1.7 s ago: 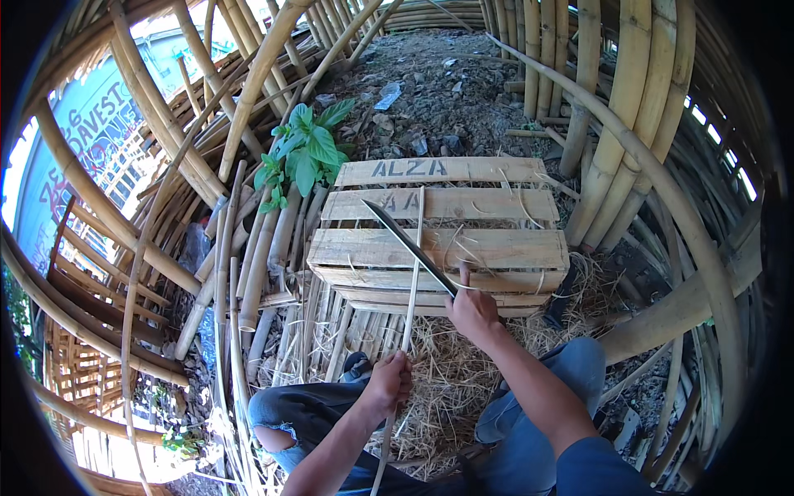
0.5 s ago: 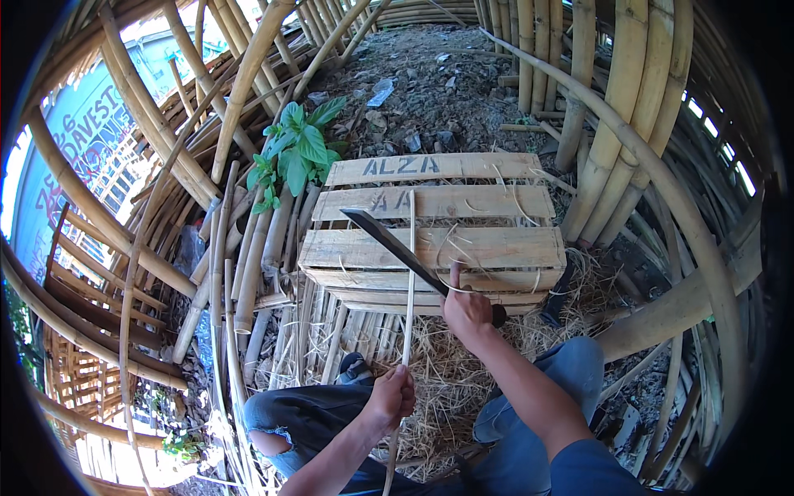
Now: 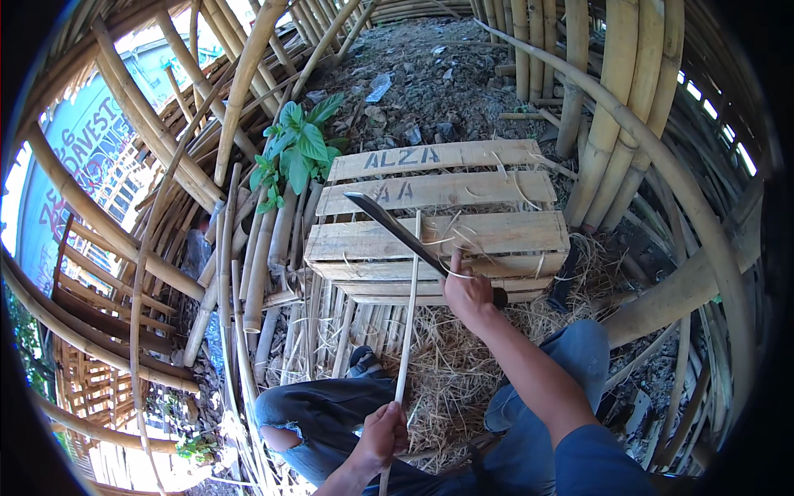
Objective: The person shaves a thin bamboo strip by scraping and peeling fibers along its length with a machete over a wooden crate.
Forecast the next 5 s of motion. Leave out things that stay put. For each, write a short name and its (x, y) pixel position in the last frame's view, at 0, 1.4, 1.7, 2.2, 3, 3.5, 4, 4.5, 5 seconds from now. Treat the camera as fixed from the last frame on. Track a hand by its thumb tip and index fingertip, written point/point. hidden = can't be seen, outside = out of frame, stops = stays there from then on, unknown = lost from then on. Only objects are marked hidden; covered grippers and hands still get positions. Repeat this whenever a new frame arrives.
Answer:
thin bamboo strip: (404, 357) (411, 334) (414, 335) (417, 342) (416, 350) (408, 380) (407, 348) (407, 352) (406, 359)
left hand: (397, 403)/(405, 421) (408, 346)/(413, 364) (410, 349)/(415, 368) (411, 362)/(417, 381) (409, 391)/(415, 409) (391, 442)/(399, 455) (401, 373)/(407, 390) (397, 391)/(402, 410) (394, 413)/(401, 431)

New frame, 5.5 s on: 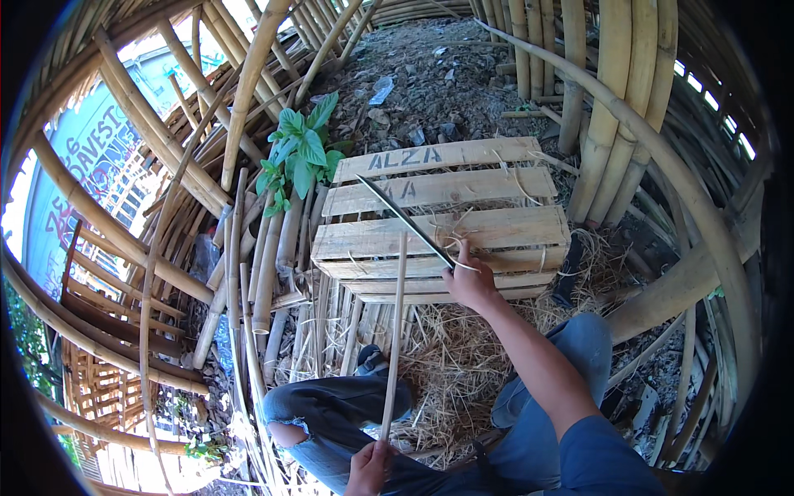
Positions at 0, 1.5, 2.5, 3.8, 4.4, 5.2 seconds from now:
thin bamboo strip: (393, 367) (417, 306) (420, 313) (414, 324) (398, 338) (406, 317)
left hand: (384, 443)/(394, 451) (421, 281)/(429, 293) (422, 314)/(431, 328) (409, 357)/(418, 371) (388, 385)/(404, 395) (406, 315)/(418, 331)

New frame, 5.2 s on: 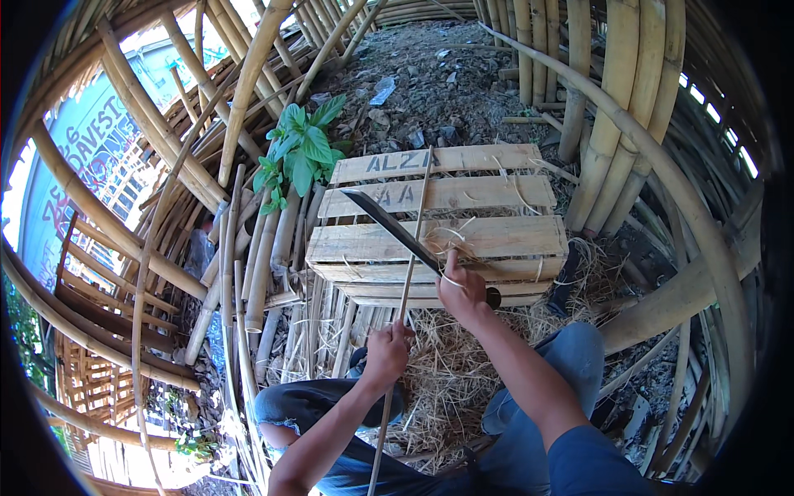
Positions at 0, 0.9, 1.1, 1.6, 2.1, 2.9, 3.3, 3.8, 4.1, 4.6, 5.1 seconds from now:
thin bamboo strip: (399, 321) (392, 332) (389, 342) (383, 379) (348, 351) (407, 311) (412, 311) (410, 309) (407, 310) (410, 314) (414, 320)
left hand: (400, 320)/(411, 336) (379, 382)/(396, 395) (368, 413)/(385, 424) (347, 488)/(351, 492) (331, 436)/(341, 441) (407, 272)/(421, 285) (402, 339)/(422, 352) (403, 310)/(412, 326) (401, 311)/(404, 327) (402, 333)/(405, 352) (397, 374)/(401, 395)

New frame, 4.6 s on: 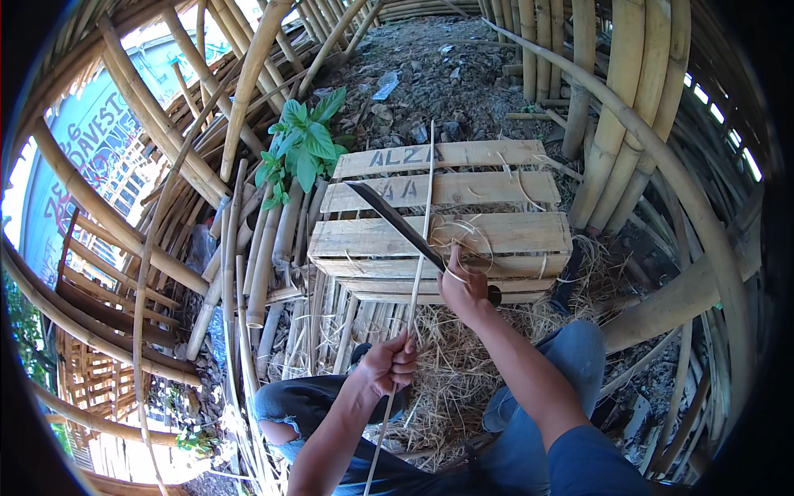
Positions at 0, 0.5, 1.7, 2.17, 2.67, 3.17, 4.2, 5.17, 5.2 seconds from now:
dark-bladed machete: (418, 242) (420, 241) (422, 236) (421, 241) (420, 239) (422, 236) (487, 272) (547, 267) (557, 270)
thin bamboo strip: (412, 310) (416, 317) (411, 311) (406, 320) (414, 320) (408, 338) (317, 286) (366, 265) (372, 259)
left hand: (403, 330)/(407, 348) (399, 370)/(402, 392) (402, 323)/(408, 343) (394, 356)/(398, 378) (395, 383)/(399, 406) (372, 455)/(373, 476) (323, 435)/(320, 418) (355, 336)/(368, 353) (353, 337)/(365, 354)
right hand: (443, 274)/(457, 252) (443, 273)/(458, 248) (444, 272)/(461, 246) (445, 273)/(460, 249) (443, 272)/(459, 244) (447, 265)/(460, 246) (483, 299)/(501, 297) (540, 305)/(562, 297) (548, 301)/(571, 295)

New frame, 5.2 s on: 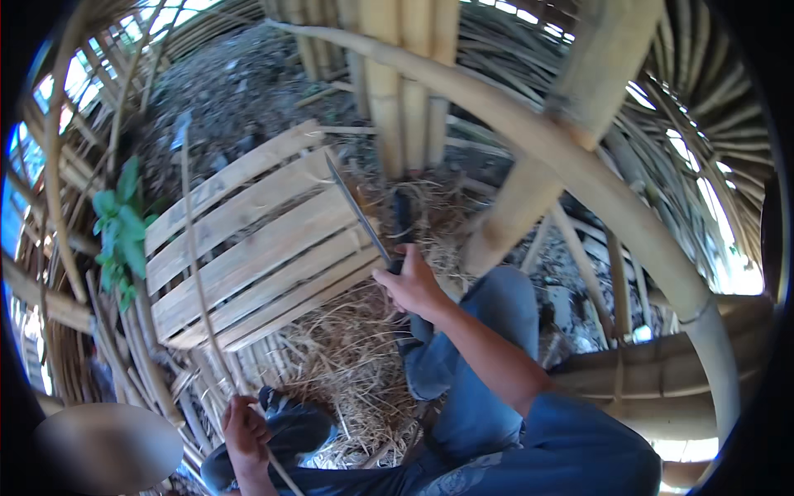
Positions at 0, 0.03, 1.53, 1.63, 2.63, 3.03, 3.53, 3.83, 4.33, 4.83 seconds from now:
dark-bladed machete: (372, 236) (384, 233) (256, 348) (265, 385) (268, 307) (275, 297) (271, 292) (281, 259) (283, 287) (313, 219)
thin bamboo strip: (206, 322) (208, 314) (289, 310) (285, 304) (293, 315) (303, 312) (293, 313) (304, 311) (311, 313) (342, 323)
left hand: (236, 391)/(256, 400) (235, 393)/(255, 402) (318, 407)/(339, 429) (317, 407)/(338, 431) (324, 417)/(342, 438) (330, 419)/(347, 440) (325, 421)/(341, 443) (323, 434)/(342, 448) (336, 463)/(359, 474) outside
right hand: (382, 275)/(406, 255) (389, 268)/(414, 248) (326, 345)/(326, 332) (326, 355)/(325, 341) (337, 308)/(341, 301) (338, 311)/(341, 303) (332, 297)/(336, 289) (337, 283)/(342, 274) (348, 285)/(351, 277) (361, 259)/(367, 255)

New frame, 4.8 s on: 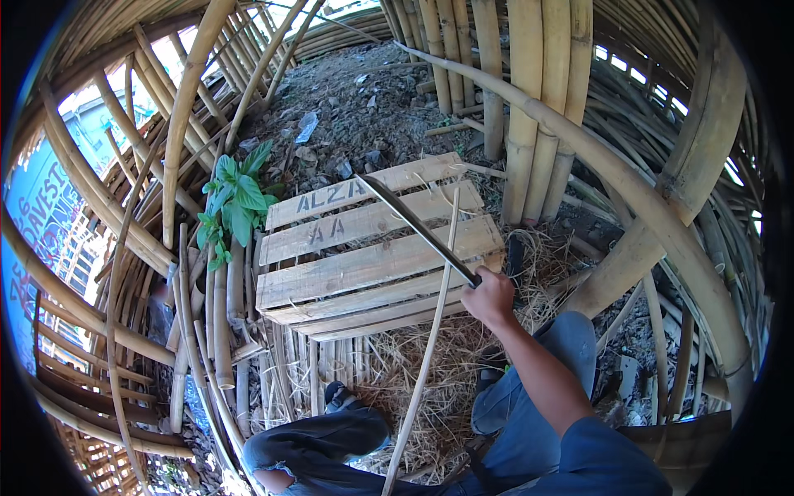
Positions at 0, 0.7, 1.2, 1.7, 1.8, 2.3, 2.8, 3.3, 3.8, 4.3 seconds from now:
dark-bladed machete: (434, 243) (408, 280) (393, 310) (401, 296) (427, 257) (420, 266) (414, 275) (413, 268) (422, 263) (443, 251)
thin bamboo strip: (432, 343) (416, 341) (414, 343) hidden hidden hidden hidden hidden hidden (413, 326)
right hand: (469, 288)/(476, 286) (455, 309)/(461, 304) (450, 321)/(456, 316) (458, 307)/(464, 302) (465, 294)/(470, 289) (464, 302)/(468, 300) (470, 297)/(473, 293) (463, 297)/(468, 294) (469, 290)/(471, 284) (474, 300)/(478, 295)

